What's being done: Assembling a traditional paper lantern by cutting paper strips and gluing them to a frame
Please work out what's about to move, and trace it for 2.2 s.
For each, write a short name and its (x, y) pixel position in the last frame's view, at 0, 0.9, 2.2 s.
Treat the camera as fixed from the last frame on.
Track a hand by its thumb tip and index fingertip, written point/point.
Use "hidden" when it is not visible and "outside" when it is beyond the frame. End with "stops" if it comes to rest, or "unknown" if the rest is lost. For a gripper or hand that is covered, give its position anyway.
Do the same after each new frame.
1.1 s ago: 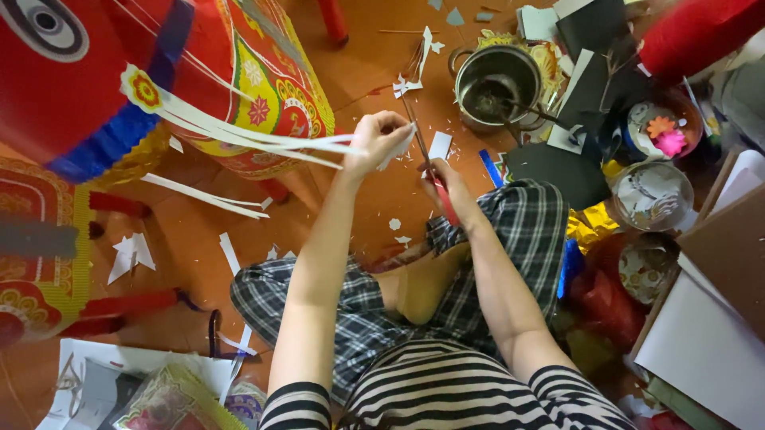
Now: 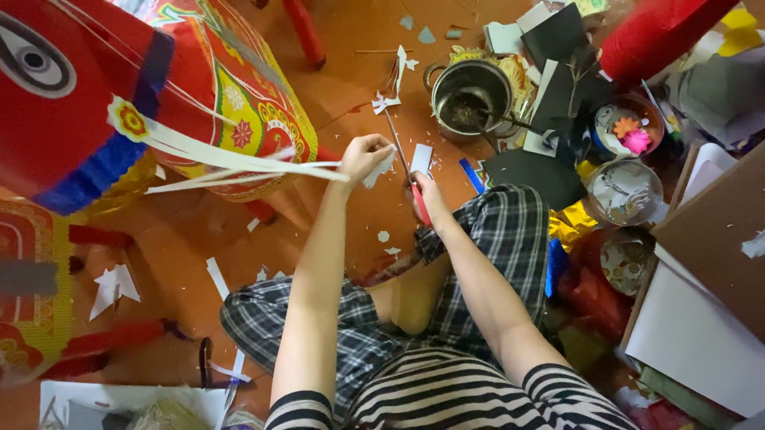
red-handled scissors: (410, 179) (426, 168) (416, 183)
folded white paper cutout: (380, 168) (346, 251) (362, 238)
left hand: (392, 153)/(393, 150) (349, 229)/(351, 224) (368, 231)/(363, 221)
right hand: (408, 192)/(404, 186) (432, 181)/(434, 173) (361, 223)/(360, 214)

